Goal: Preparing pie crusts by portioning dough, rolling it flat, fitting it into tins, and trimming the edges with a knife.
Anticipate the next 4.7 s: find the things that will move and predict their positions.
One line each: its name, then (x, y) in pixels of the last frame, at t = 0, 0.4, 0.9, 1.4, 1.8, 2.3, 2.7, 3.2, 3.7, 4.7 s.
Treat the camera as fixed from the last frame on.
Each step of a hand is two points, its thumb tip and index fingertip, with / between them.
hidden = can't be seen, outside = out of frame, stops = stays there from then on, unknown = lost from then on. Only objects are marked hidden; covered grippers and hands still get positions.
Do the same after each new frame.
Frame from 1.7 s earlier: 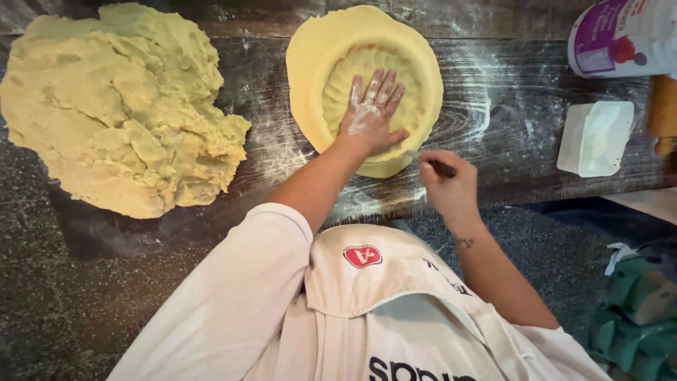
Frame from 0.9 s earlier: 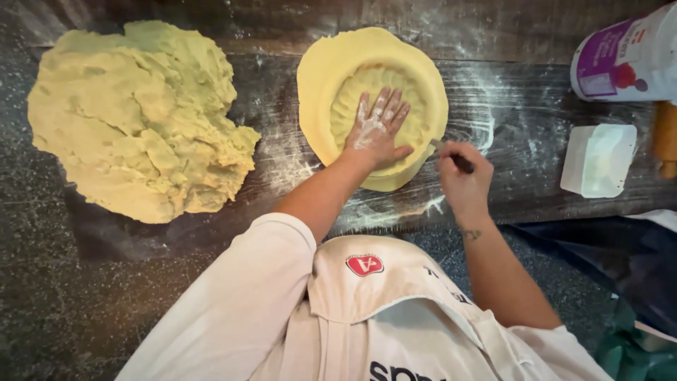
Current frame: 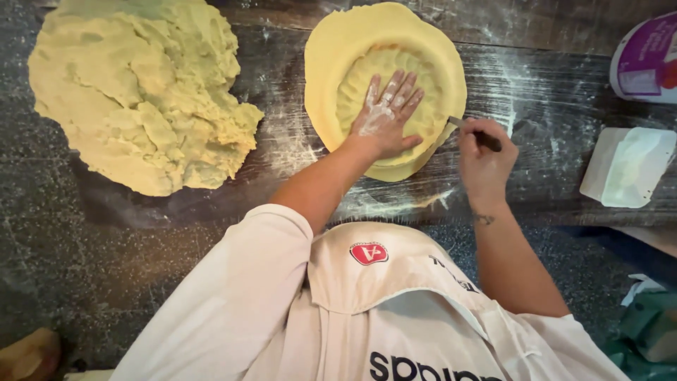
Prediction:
small knife with dark handle: (474, 132) (482, 120) (476, 123) (477, 122) (479, 111) (478, 92) (476, 76) (468, 61) (456, 48) (408, 44)
pie tin lined with dough: (387, 93) (389, 90) (389, 101) (389, 102) (387, 99) (388, 99) (389, 98) (388, 99) (380, 101) (357, 108)
left hand: (422, 142)/(422, 92) (421, 141)/(421, 93) (424, 143)/(421, 93) (423, 144)/(421, 94) (422, 143)/(420, 94) (422, 144)/(421, 95) (425, 144)/(424, 92) (423, 107)/(395, 67) (414, 118)/(396, 70) (395, 122)/(381, 75)
right hand: (468, 132)/(464, 129) (470, 120)/(470, 116) (465, 124)/(463, 120) (469, 122)/(465, 119) (472, 113)/(468, 109) (469, 92)/(466, 95) (465, 81)/(461, 82) (463, 70)/(456, 70) (452, 56)/(442, 59) (408, 52)/(395, 58)

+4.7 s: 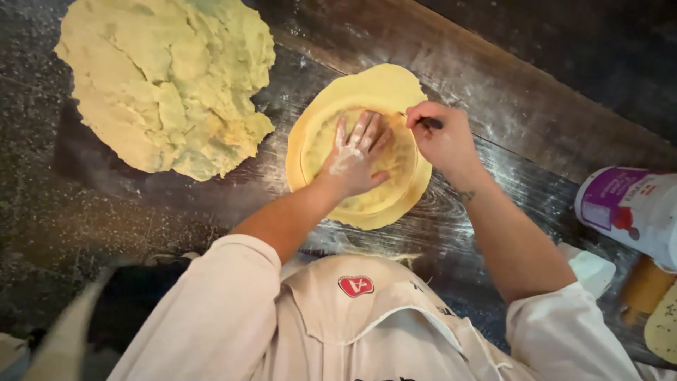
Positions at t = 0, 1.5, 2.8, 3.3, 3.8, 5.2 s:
small knife with dark handle: (421, 120) (355, 112) (411, 33) (398, 44) stops
pie tin lined with dough: (359, 155) (343, 164) stops
lump of dough trimmings: hidden hidden (407, 161) (345, 223) (350, 224) (207, 152)
left hand: (388, 179)/(389, 134) (364, 194)/(376, 151) (310, 95)/(306, 82) (302, 89)/(304, 86) (273, 183)/(272, 159) (334, 117)/(342, 99)
right hand: (419, 126)/(407, 128) (355, 121)/(342, 125) (421, 32)/(411, 36) (338, 80)/(340, 81) (420, 204)/(428, 168) (360, 116)/(364, 109)

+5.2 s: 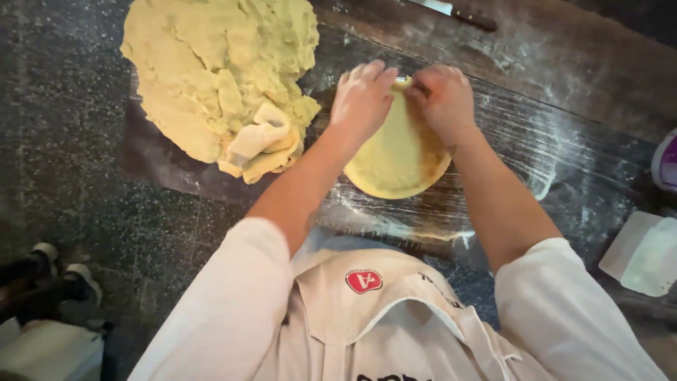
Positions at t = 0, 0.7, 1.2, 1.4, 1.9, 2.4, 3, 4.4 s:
pie tin lined with dough: (398, 140) (397, 139) (441, 141) (443, 139) (450, 159) stops
lump of dough trimmings: (261, 143) (269, 148) (279, 150) stops
left hand: (384, 96)/(391, 77) (329, 160)/(315, 132) (390, 148)/(389, 117) (411, 117)/(404, 83) (461, 113)/(453, 106) (450, 114)/(442, 101) (417, 121)/(420, 89) (408, 153)/(400, 122)
right hand: (411, 92)/(414, 84) (408, 93)/(401, 76) (481, 127)/(495, 119) (478, 122)/(489, 120) (484, 124)/(495, 131) (468, 127)/(484, 94) (501, 176)/(528, 148) (517, 144)/(501, 117)

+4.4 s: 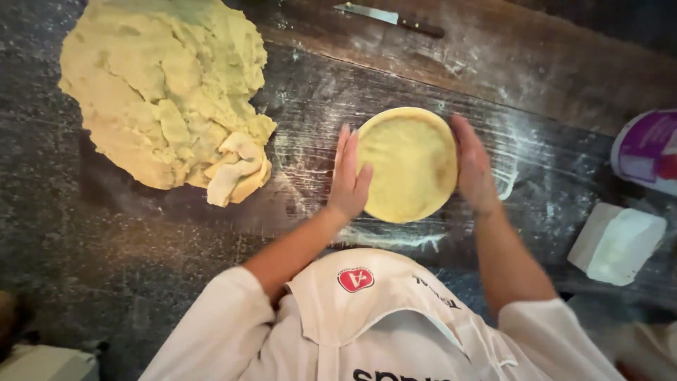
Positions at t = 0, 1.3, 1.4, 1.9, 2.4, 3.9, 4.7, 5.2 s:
pie tin lined with dough: (404, 165) (402, 159) (400, 163) (399, 168) (398, 160) (514, 83) (659, 29) (659, 29)
lump of dough trimmings: (237, 168) (237, 168) (237, 168) (237, 168) (237, 168) (237, 168) (237, 168) (224, 183)
left hand: (366, 163)/(354, 132) (377, 154)/(378, 140) (345, 155)/(350, 135) (329, 194)/(332, 178) (342, 196)/(335, 171) (462, 131)/(448, 113) (264, 228)/(264, 216) (252, 221)/(213, 172)
right hand: (470, 148)/(456, 120) (394, 169)/(408, 133) (377, 175)/(398, 132) (351, 188)/(361, 141) (366, 143)/(367, 123) (515, 172)/(508, 167) (404, 177)/(410, 159) (254, 194)/(207, 160)

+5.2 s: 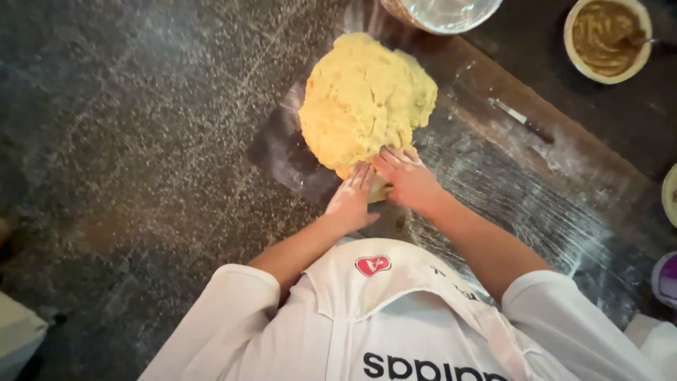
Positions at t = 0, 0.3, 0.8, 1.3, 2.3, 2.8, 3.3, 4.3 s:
lump of dough trimmings: (378, 180) (376, 186) (415, 213) (509, 219) (499, 209) (501, 213) (501, 213) (509, 216)
left hand: (377, 219)/(372, 169) (375, 215)/(375, 174) (402, 230)/(409, 211) (503, 246)/(514, 220) (505, 243)/(511, 215) (379, 209)/(379, 199) (390, 212)/(391, 204) (517, 196)/(517, 192)
right hand: (389, 198)/(374, 158) (386, 199)/(373, 165) (416, 227)/(414, 208) (552, 245)/(554, 237) (493, 227)/(501, 220) (394, 184)/(415, 144) (463, 152)/(466, 146) (517, 220)/(517, 219)

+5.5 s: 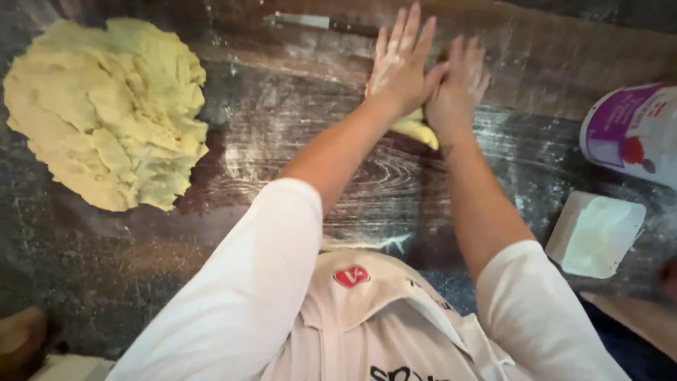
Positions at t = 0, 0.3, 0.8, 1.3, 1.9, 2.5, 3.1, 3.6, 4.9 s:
lump of dough trimmings: (415, 123) (394, 162) (339, 191) (322, 195) (336, 187) (349, 181) (303, 181) (319, 143) (321, 144)
left hand: (441, 68)/(432, 24) (392, 227)/(399, 170) (368, 208)/(360, 153) (199, 147)/(186, 115) (343, 240)/(348, 186) (369, 215)/(379, 181) (323, 171)/(328, 139) (336, 88)/(310, 42) (326, 165)/(316, 113)
right hand: (437, 70)/(452, 44) (384, 222)/(401, 173) (347, 208)/(354, 162) (342, 202)/(351, 177) (389, 208)/(399, 191) (383, 185)/(393, 180) (289, 218)/(287, 206) (328, 89)/(339, 58) (337, 149)/(352, 115)

